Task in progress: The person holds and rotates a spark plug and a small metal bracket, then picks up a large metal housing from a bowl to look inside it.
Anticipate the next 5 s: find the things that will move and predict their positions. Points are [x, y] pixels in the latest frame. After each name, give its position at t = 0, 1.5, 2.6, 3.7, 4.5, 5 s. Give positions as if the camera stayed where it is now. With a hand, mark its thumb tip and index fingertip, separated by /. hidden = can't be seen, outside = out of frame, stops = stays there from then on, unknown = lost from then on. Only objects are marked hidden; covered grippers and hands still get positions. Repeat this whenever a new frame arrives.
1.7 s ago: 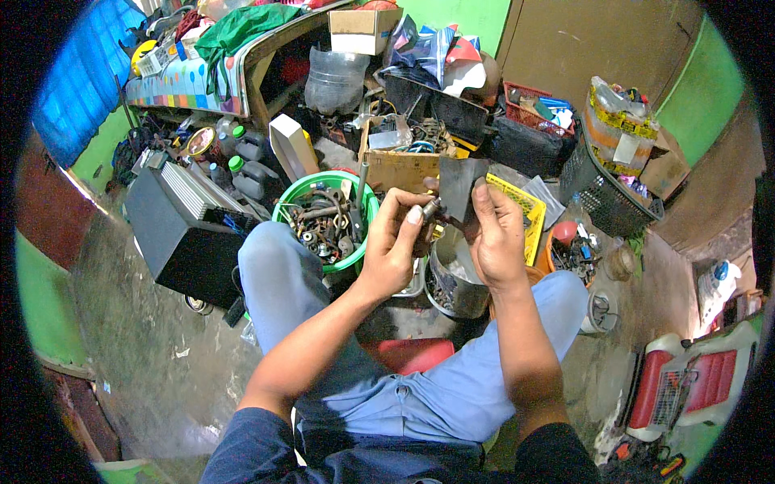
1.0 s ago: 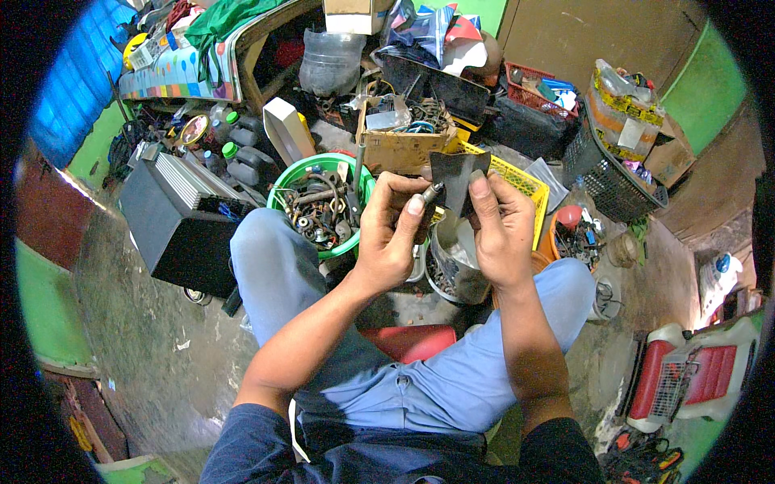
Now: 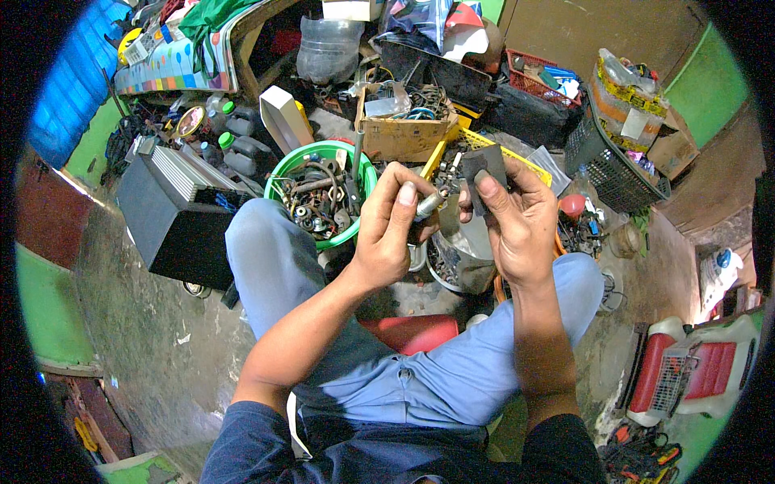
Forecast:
spark plug: [426, 206] [430, 185] [384, 175] [394, 184] [385, 183] [390, 188]
dark gray folded sandpaper: [484, 173] [459, 180] [405, 158] [417, 161] [408, 167] [410, 171]
left hand: [413, 186]/[429, 194] [432, 187]/[425, 178] [385, 176]/[377, 165] [394, 179]/[389, 179] [388, 183]/[384, 183] [393, 186]/[388, 186]
right hand: [481, 179]/[476, 157] [450, 183]/[459, 180] [399, 157]/[412, 159] [406, 162]/[417, 168] [402, 163]/[412, 184] [406, 166]/[417, 187]

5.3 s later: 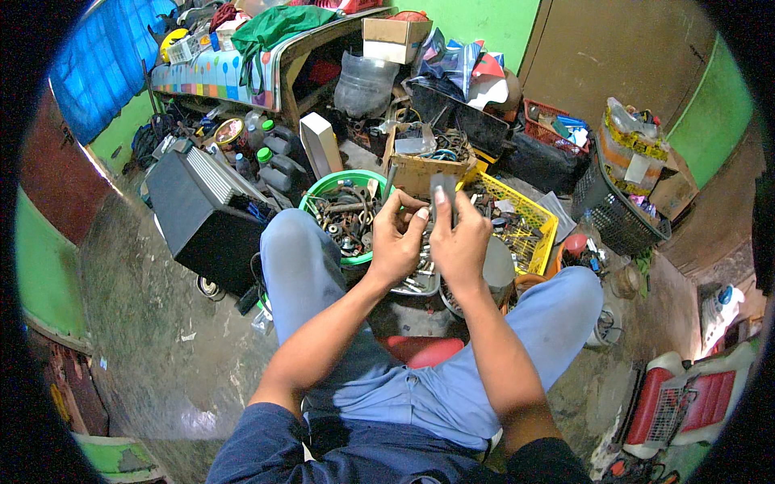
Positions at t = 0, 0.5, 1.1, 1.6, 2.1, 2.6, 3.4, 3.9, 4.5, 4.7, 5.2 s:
dark gray folded sandpaper: [443, 195] [448, 194] [480, 185] [457, 193] [452, 199] [458, 201] [466, 193] [463, 196] [459, 202] stops
left hand: [425, 210]/[421, 211] [428, 213]/[424, 214] [429, 211]/[424, 211] [429, 215]/[424, 214] [432, 218]/[424, 214] [431, 218]/[422, 213] [435, 220]/[427, 214] [428, 207]/[431, 192] [429, 206]/[432, 198] stops
right hand: [442, 191]/[445, 210] [446, 191]/[451, 210] [471, 183]/[470, 200] [453, 192]/[460, 211] [446, 198]/[450, 214] [450, 198]/[452, 214] [456, 192]/[456, 211] [461, 204]/[464, 197] [465, 213]/[464, 197] stops

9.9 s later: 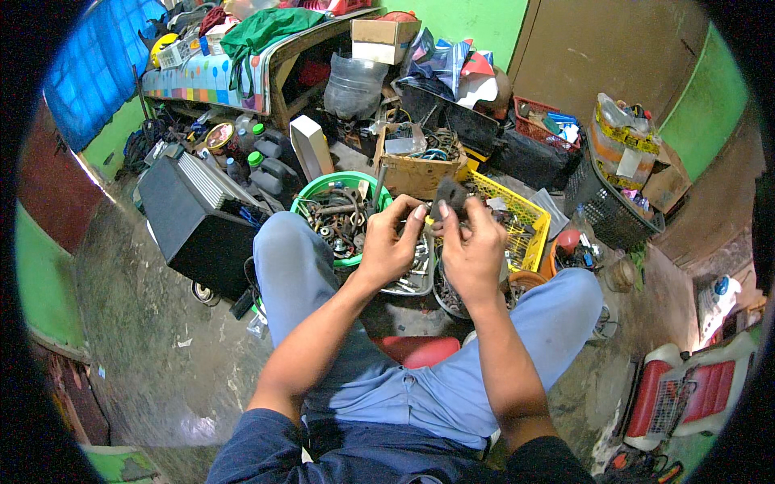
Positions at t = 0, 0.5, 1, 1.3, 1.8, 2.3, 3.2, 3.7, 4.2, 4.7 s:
spark plug: [421, 209] [423, 209] [420, 207] [414, 204] [420, 212] [423, 215] [427, 217] [432, 226] stops
dark gray folded sandpaper: [448, 196] [450, 198] [442, 202] [461, 191] [448, 198] [448, 198] [458, 209] [464, 223] [463, 221] [456, 223]
left hand: [421, 209]/[421, 210] [423, 209]/[422, 210] [418, 206]/[417, 211] [410, 200]/[415, 209] [413, 204]/[420, 216] [417, 207]/[423, 215] [424, 217]/[422, 210] [431, 223]/[430, 215] stops
right hand: [445, 210]/[451, 213] [448, 212]/[451, 207] [448, 213]/[448, 202] [454, 205]/[460, 195] [446, 211]/[452, 203] [445, 215]/[453, 209] [452, 221]/[457, 220] [456, 232]/[459, 219] stops

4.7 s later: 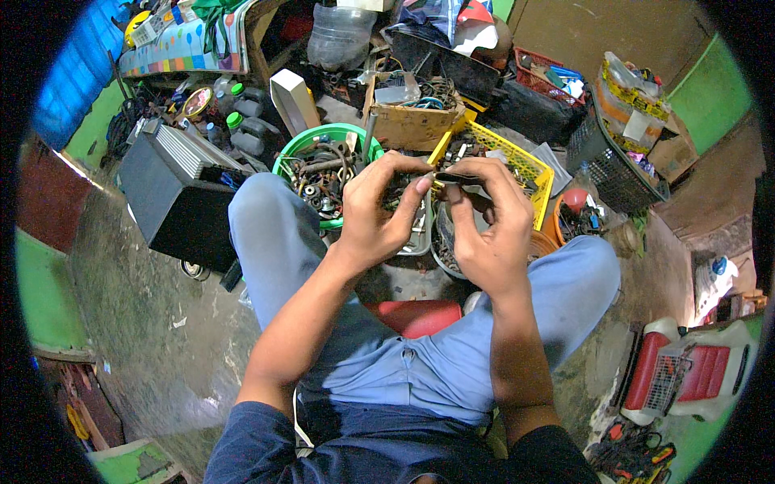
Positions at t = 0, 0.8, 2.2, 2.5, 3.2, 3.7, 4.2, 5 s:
dark gray folded sandpaper: [459, 179] [460, 176] [461, 172] [467, 163] [460, 171] stops
left hand: [423, 180]/[421, 169] [422, 180]/[422, 170] [422, 177]/[419, 171] [419, 167]/[415, 177] [422, 170]/[415, 183] stops
right hand: [458, 191]/[460, 175] [459, 188]/[462, 174] [456, 189]/[459, 172] [453, 180]/[454, 172] [448, 187]/[451, 186] stops

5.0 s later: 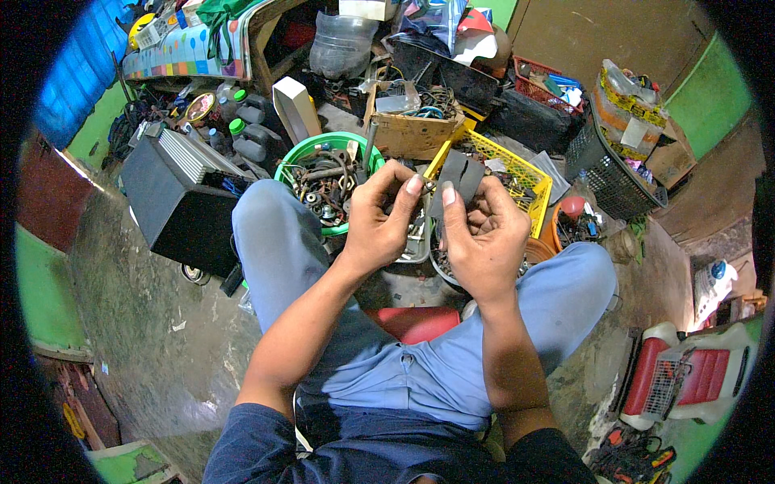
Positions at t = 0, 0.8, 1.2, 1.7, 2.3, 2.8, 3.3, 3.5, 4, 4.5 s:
spark plug: [425, 185] [422, 180] [434, 167] [445, 198] [432, 227] [436, 234] [425, 222] stops
dark gray folded sandpaper: [458, 179] [466, 165] [501, 130] [497, 194] [461, 198] [467, 199] [459, 210] [462, 197] [462, 199] [488, 202]
left hand: [421, 179]/[416, 191] [420, 175]/[419, 187] [431, 170]/[439, 161] [446, 201]/[446, 191] [453, 218]/[441, 212] [461, 224]/[453, 220] [447, 212]/[440, 210] [447, 214]/[442, 214] [451, 214]/[442, 213] [444, 208]/[436, 209]
right hand: [447, 194]/[453, 195] [459, 180]/[469, 179] [498, 149]/[507, 132] [501, 204]/[502, 179] [479, 231]/[469, 185] [478, 230]/[472, 189] [477, 235]/[471, 190] [473, 234]/[468, 191] [473, 233]/[467, 190] [510, 209]/[488, 184]

